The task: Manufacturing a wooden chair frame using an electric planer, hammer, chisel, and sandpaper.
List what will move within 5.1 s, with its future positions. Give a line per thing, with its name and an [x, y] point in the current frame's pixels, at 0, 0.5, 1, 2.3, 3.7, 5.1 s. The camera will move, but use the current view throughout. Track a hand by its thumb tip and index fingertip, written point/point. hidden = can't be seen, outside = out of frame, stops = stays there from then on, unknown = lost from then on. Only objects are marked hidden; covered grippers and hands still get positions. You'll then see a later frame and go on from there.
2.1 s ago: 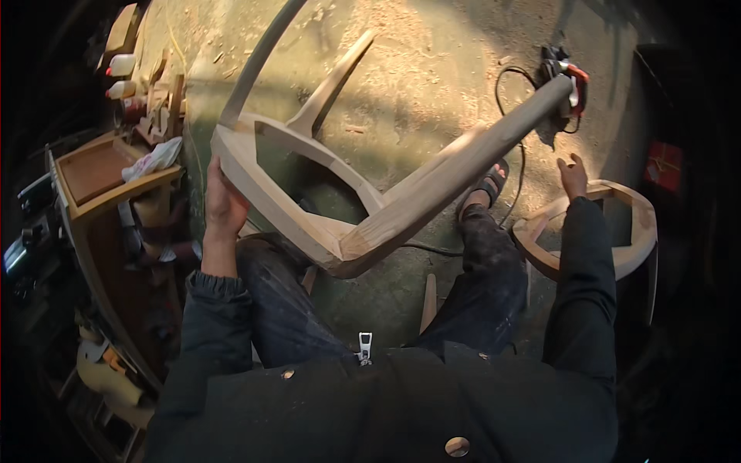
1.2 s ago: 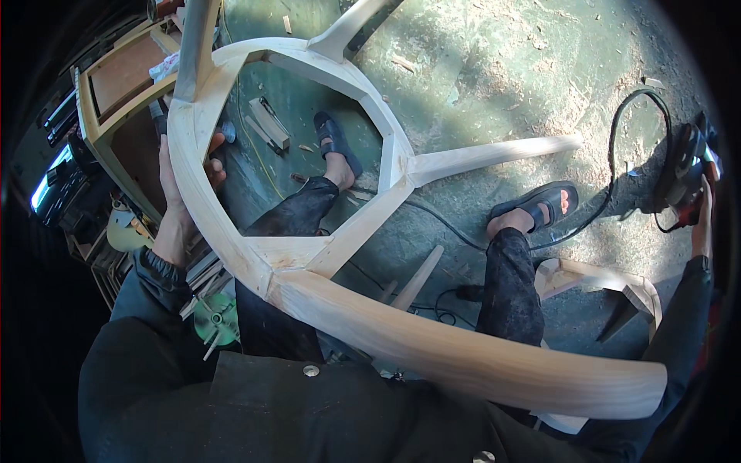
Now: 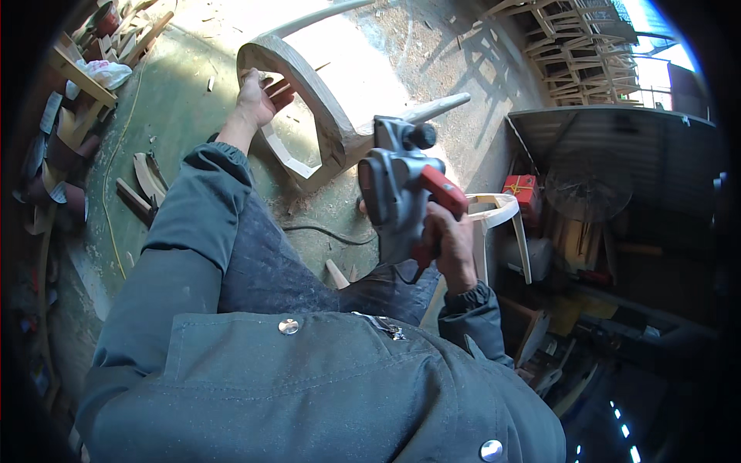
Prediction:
wooden chair frame: [321, 110] [306, 100] [282, 99] [311, 107] [310, 107] [320, 99]
gray electric planer with red handle: [405, 191] [371, 161] [356, 164] [387, 175] [377, 173] [371, 159]
left hand: [253, 69]/[277, 78] [245, 55]/[274, 51] [236, 56]/[243, 43] [240, 62]/[267, 50] [242, 55]/[262, 50] [239, 67]/[264, 60]
right hand: [431, 206]/[432, 210] [393, 201]/[409, 169] [381, 205]/[390, 168] [412, 213]/[423, 186] [403, 213]/[410, 188] [410, 199]/[415, 169]

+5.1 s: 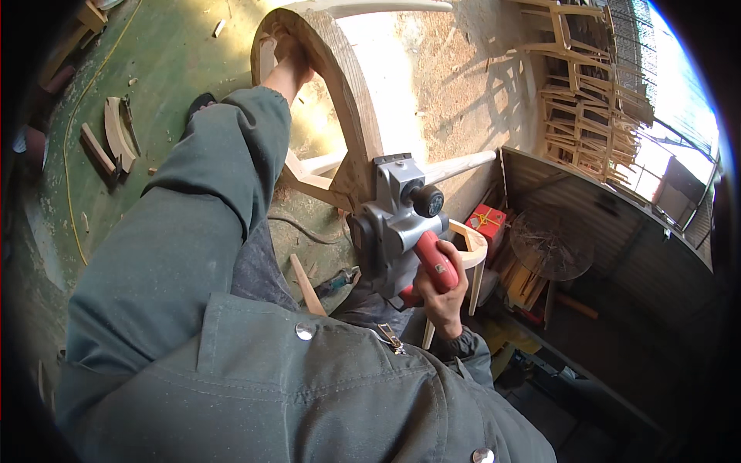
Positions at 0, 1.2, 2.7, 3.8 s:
wooden chair frame: [344, 98] [326, 92] [342, 81] [322, 92]
gray electric planer with red handle: [402, 229] [393, 93] [410, 172] [371, 77]
left hand: [265, 29]/[296, 28] [281, 30]/[315, 32] [275, 33]/[307, 28] [273, 31]/[304, 33]
right hand: [420, 271]/[435, 244] [432, 102]/[428, 60] [448, 202]/[451, 158] [409, 70]/[406, 40]

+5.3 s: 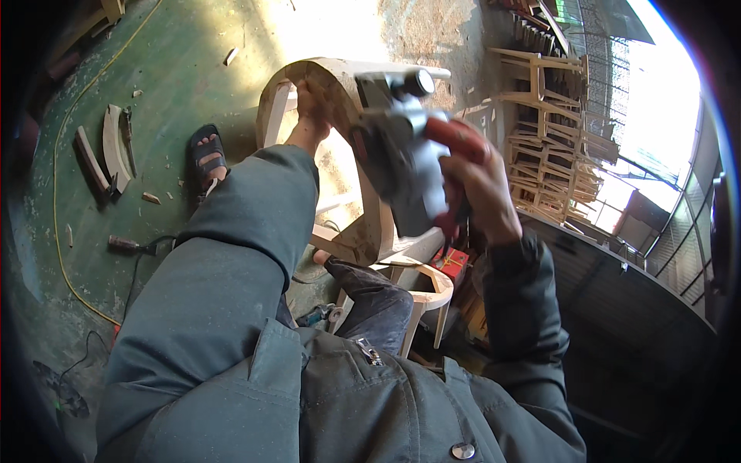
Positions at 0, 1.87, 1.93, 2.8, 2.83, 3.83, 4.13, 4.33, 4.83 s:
wooden chair frame: [338, 139] [331, 160] [338, 165] [354, 152] [354, 151] [357, 158] [359, 148] [357, 147] [350, 144]
gray electric planer with red handle: [408, 156] [402, 190] [406, 177] [407, 258] [410, 250] [393, 281] [408, 254] [415, 234] [411, 162]
left hand: [296, 78]/[320, 88] [292, 64]/[311, 64] [301, 64]/[320, 64] [311, 71]/[329, 74] [311, 71]/[329, 74] [306, 79]/[322, 83] [299, 72]/[317, 77] unknown
right hand: [445, 166]/[439, 130] [429, 205]/[443, 169] [435, 181]/[446, 145] [424, 292]/[438, 266] [427, 285]/[441, 258] [404, 317]/[422, 295] [424, 289]/[441, 263] [434, 268]/[450, 239] [439, 159]/[444, 127]

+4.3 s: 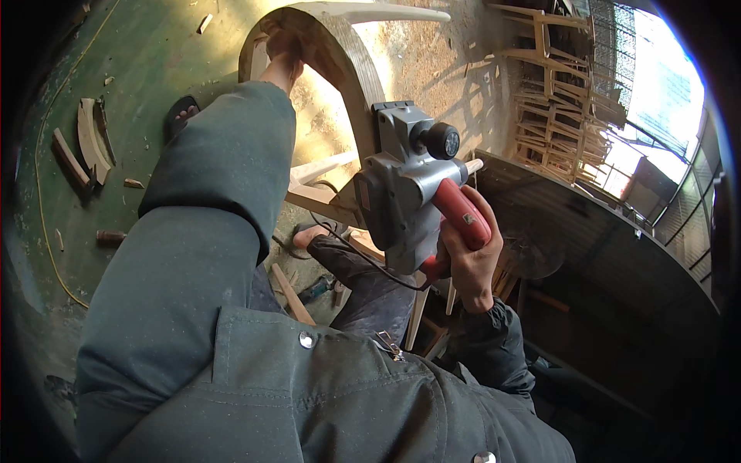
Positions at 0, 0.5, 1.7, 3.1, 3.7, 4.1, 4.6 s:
wooden chair frame: [342, 98] [334, 96] [362, 148] [352, 146] [366, 156] [369, 138] [364, 133]
gray electric planer with red handle: [417, 188] [403, 98] [401, 267] [429, 252] [397, 266] [408, 252] [416, 224]
right hand: [444, 228]/[460, 191] [439, 89]/[441, 54] [406, 292]/[422, 271] [442, 278]/[458, 257] [401, 282]/[411, 267] [415, 273]/[422, 251] [429, 246]/[432, 225]

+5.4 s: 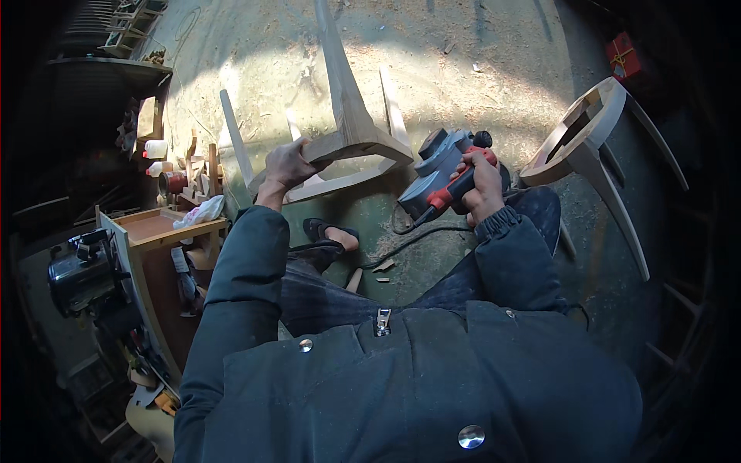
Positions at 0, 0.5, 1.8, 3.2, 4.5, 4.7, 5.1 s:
wooden chair frame: [336, 139] [334, 128] [335, 116] [329, 107] [329, 113] [333, 105] [339, 104]
gray electric planer with red handle: [446, 174] [480, 153] [394, 195] [367, 160] [308, 96] [371, 174] [386, 175]
left hand: [329, 160]/[311, 143] [319, 60]/[305, 75] [342, 209]/[329, 202] [343, 202]/[333, 194] stops
right hand: [465, 153]/[476, 146] [474, 153]/[489, 127] [408, 234]/[405, 212] [376, 176]/[379, 145] [307, 91]/[310, 61] [383, 194]/[387, 160] [397, 210]/[406, 184]

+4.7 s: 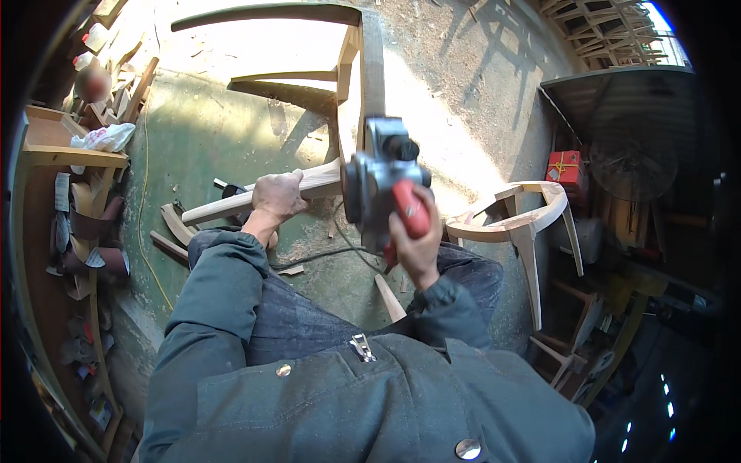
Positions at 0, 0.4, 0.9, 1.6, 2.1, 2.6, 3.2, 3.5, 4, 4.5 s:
wooden chair frame: [350, 93] [354, 94] [349, 71] [348, 93] [352, 87] [321, 87] [347, 83] [339, 72] [317, 67] [334, 70]
gray electric planer with red handle: [388, 189] [383, 192] [390, 128] [392, 49] [391, 178] [386, 101] [388, 179] [393, 156] [400, 83] [435, 121]
left hand: [307, 195]/[296, 184] [308, 196]/[299, 183] [311, 191]/[302, 180] [319, 187]/[308, 172] [315, 185]/[304, 174] [312, 184]/[300, 169] [307, 179]/[296, 167] [308, 165]/[298, 155] [307, 156]/[297, 144] [306, 149]/[293, 138]
right hand: [393, 213]/[412, 183] [382, 230]/[403, 209] [398, 159]/[417, 133] [409, 36]/[409, 19] [392, 217]/[410, 192] [399, 104]/[410, 79] [388, 221]/[403, 201] [394, 200]/[408, 178] [410, 103]/[417, 76] [440, 157]/[450, 134]

